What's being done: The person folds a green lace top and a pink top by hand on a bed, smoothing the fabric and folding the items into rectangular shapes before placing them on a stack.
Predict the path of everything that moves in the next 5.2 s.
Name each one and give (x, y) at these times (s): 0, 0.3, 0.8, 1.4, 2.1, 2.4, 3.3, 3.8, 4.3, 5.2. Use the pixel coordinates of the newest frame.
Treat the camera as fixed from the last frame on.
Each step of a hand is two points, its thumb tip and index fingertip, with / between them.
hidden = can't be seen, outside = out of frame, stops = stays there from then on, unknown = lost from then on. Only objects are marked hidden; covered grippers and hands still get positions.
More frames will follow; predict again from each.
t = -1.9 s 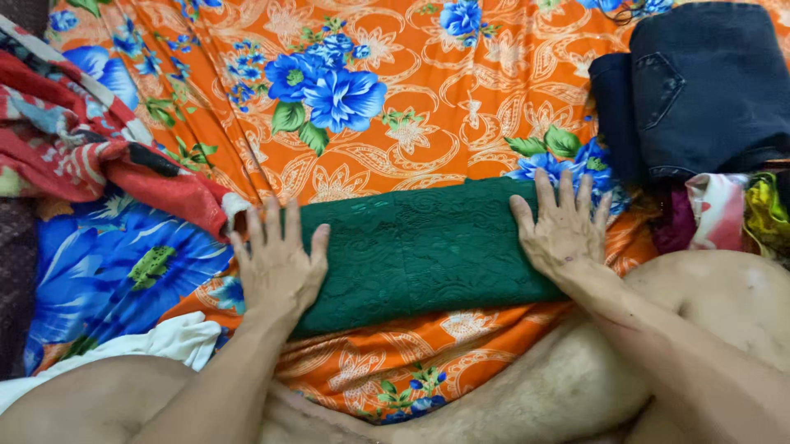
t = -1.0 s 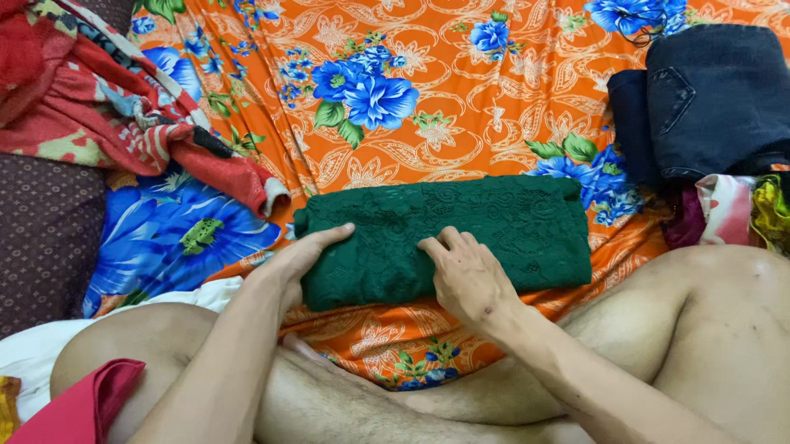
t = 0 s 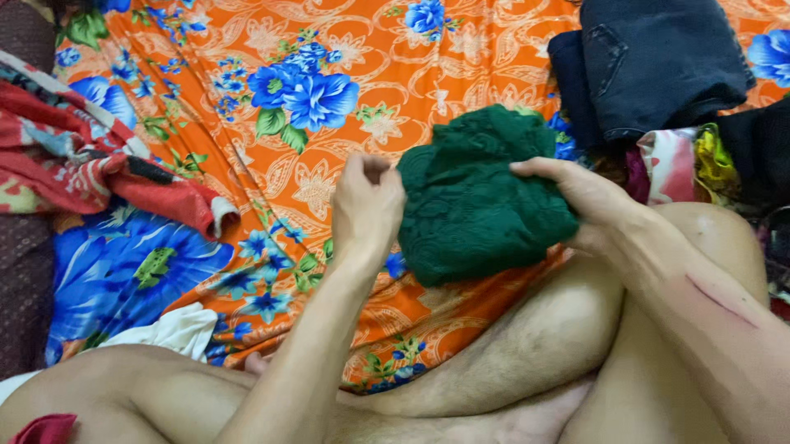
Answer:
green lace top: (484, 197) (479, 209) (473, 210) (466, 221) (469, 221) (470, 220) (471, 212) (416, 261) (417, 276) (408, 307)
left hand: (394, 182)/(393, 178) (409, 224)/(394, 239) (407, 214)/(396, 201) (388, 205)/(388, 202) (421, 202)/(413, 205) (428, 193)/(420, 189) (454, 220)/(408, 239) (375, 288)/(374, 303) (383, 299)/(356, 274) (394, 286)/(365, 250)
right hand: (497, 170)/(496, 178) (504, 187)/(509, 195) (517, 204)/(547, 169) (464, 164)/(473, 161) (460, 160)/(463, 154) (467, 162)/(472, 129) (511, 182)/(531, 204) (445, 198)/(456, 220) (524, 166)/(524, 193) (421, 234)/(443, 205)

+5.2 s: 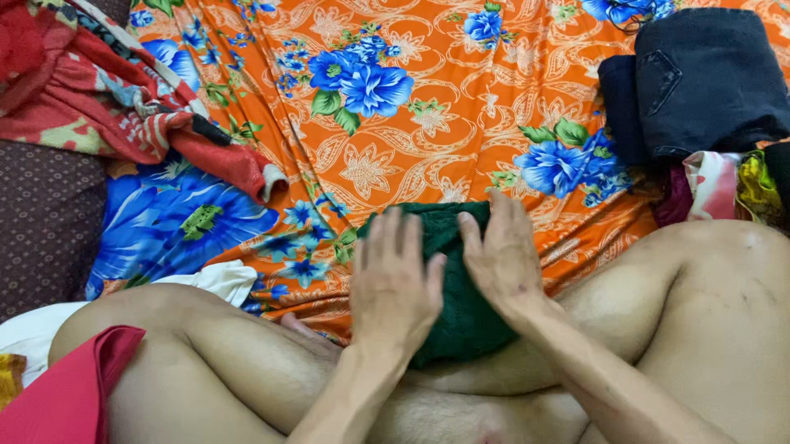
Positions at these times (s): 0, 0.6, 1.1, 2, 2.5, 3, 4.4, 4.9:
green lace top: (447, 284) (434, 285) (431, 286) (444, 283) (448, 296) (630, 100) (769, 54) (736, 64)
left hand: (441, 259)/(415, 223) (413, 236)/(382, 216) (409, 245)/(372, 225) (406, 250)/(399, 240) (416, 273)/(396, 293) (573, 103)/(549, 113) (734, 123)/(650, 110) (598, 175)/(547, 150)
right hand: (468, 217)/(489, 195) (448, 241)/(469, 210) (457, 252)/(483, 222) (480, 234)/(449, 251) (469, 265)/(455, 242) (653, 38)/(661, 30) outside (569, 121)/(568, 105)

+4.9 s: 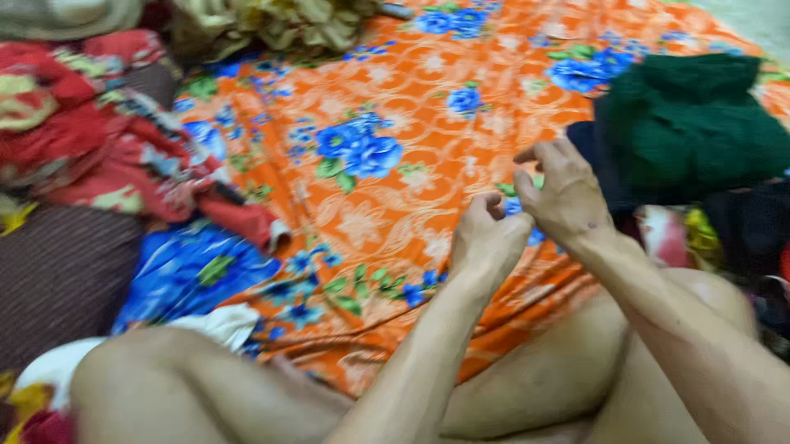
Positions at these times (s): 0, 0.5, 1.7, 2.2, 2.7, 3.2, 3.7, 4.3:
pink top: (91, 408) (91, 408) outside (212, 333) (396, 327) (420, 322) (421, 326) (465, 302)
left hand: (531, 225)/(499, 205) (310, 319)/(309, 298) (285, 326)/(300, 302) (338, 253)/(357, 244) (495, 368)/(500, 346) (318, 284)/(316, 281) (382, 325)/(354, 331) (387, 311)/(374, 318)
right hand: (519, 179)/(518, 166) (259, 299)/(254, 290) (153, 317)/(178, 340) (511, 243)/(516, 257) (426, 280)/(430, 295) (500, 217)/(514, 223) (420, 267)/(438, 249) (540, 198)/(576, 193)

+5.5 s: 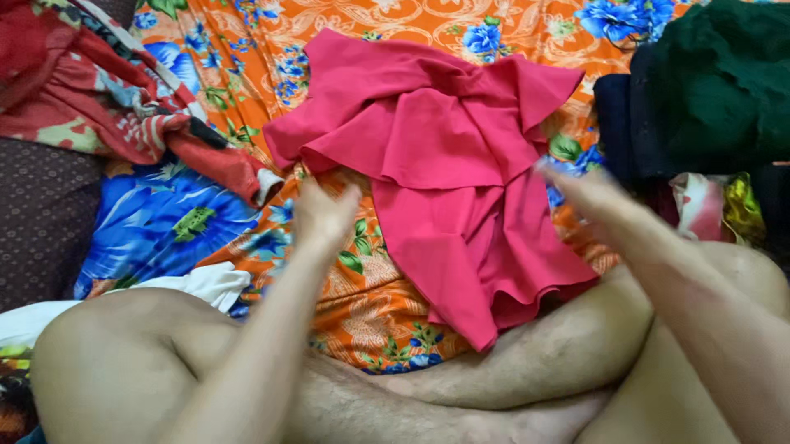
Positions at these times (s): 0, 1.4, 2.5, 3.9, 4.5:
pink top: (444, 166) (440, 233) (436, 291) (446, 192) (447, 207)
left hand: (363, 193)/(331, 192) (422, 309)/(409, 317) (318, 256)/(304, 254) (373, 73)/(345, 68) (379, 182)/(363, 193)
right hand: (537, 179)/(562, 195) (469, 246)/(475, 220) (487, 246)/(513, 248) (530, 57)/(550, 63) (536, 166)/(535, 168)

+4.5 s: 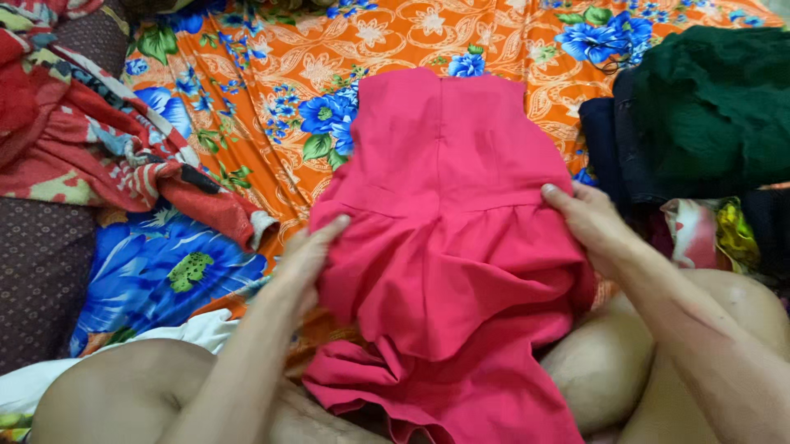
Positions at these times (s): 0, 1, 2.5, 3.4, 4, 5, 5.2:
pink top: (444, 241) (456, 261) (442, 279) (444, 293) (436, 293) (440, 302) (440, 299)
left hand: (375, 223)/(359, 230) (389, 259)/(362, 274) (356, 266)/(339, 256) (318, 280)/(310, 222) (268, 229)/(278, 199) (230, 226)/(230, 217) (249, 261)/(258, 196)
right hand: (531, 195)/(531, 196) (555, 233)/(560, 241) (533, 235)/(536, 223) (585, 245)/(570, 183) (591, 173)/(594, 163) (615, 166)/(608, 158) (616, 215)/(595, 158)

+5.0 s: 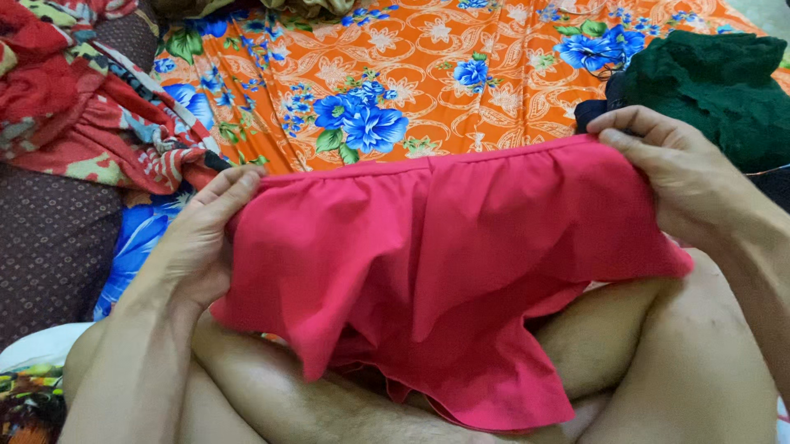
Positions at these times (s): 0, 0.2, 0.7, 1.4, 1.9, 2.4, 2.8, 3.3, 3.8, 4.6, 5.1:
pink top: (444, 265) (445, 262) (445, 239) (440, 250) (427, 186) (424, 186) (424, 188) (423, 189) (427, 192) (429, 211) (424, 197)
left hand: (259, 188)/(258, 181) (277, 214)/(285, 162) (260, 141)/(264, 117) (320, 153)/(326, 145) (333, 146)/(311, 133) (320, 197)/(294, 201) (336, 248)/(318, 251) (320, 237)/(298, 244) (302, 235)/(288, 228) (294, 131)/(279, 141) (290, 111)/(286, 111)
right hand: (601, 142)/(595, 136) (603, 185)/(585, 138) (642, 110)/(643, 103) (537, 120)/(535, 122) (519, 126)/(534, 106) (527, 208)/(525, 216) (511, 235)/(507, 259) (533, 238)/(558, 219) (546, 241)/(552, 240) (379, 168)/(376, 166) (379, 166)/(378, 164)

